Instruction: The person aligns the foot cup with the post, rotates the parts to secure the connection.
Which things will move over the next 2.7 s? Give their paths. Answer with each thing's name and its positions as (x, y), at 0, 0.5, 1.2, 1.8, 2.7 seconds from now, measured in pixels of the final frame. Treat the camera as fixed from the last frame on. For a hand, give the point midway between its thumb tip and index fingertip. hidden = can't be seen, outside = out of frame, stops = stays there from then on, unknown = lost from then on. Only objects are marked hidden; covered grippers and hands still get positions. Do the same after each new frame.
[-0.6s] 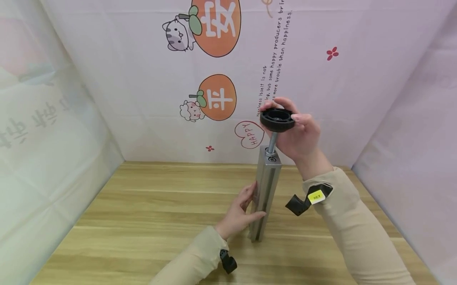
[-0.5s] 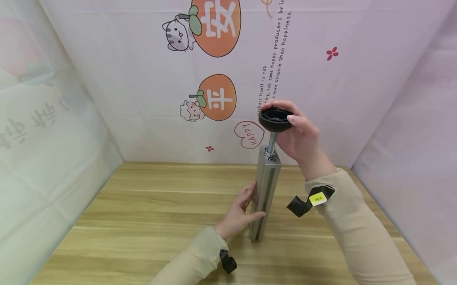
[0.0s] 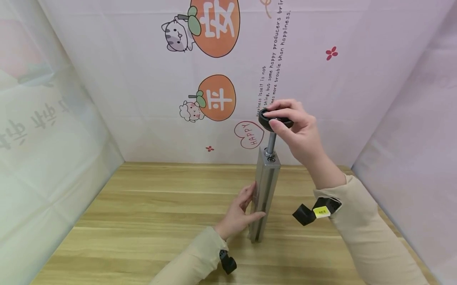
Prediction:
black foot cup with threaded rod: (274, 122) (275, 121) (276, 121) (277, 120) (294, 199)
silver aluminum post: (264, 194) (264, 195) (264, 195) (262, 195) (221, 203)
left hand: (265, 197) (265, 197) (265, 197) (264, 198) (230, 205)
right hand: (271, 121) (268, 117) (271, 117) (280, 119) (301, 193)

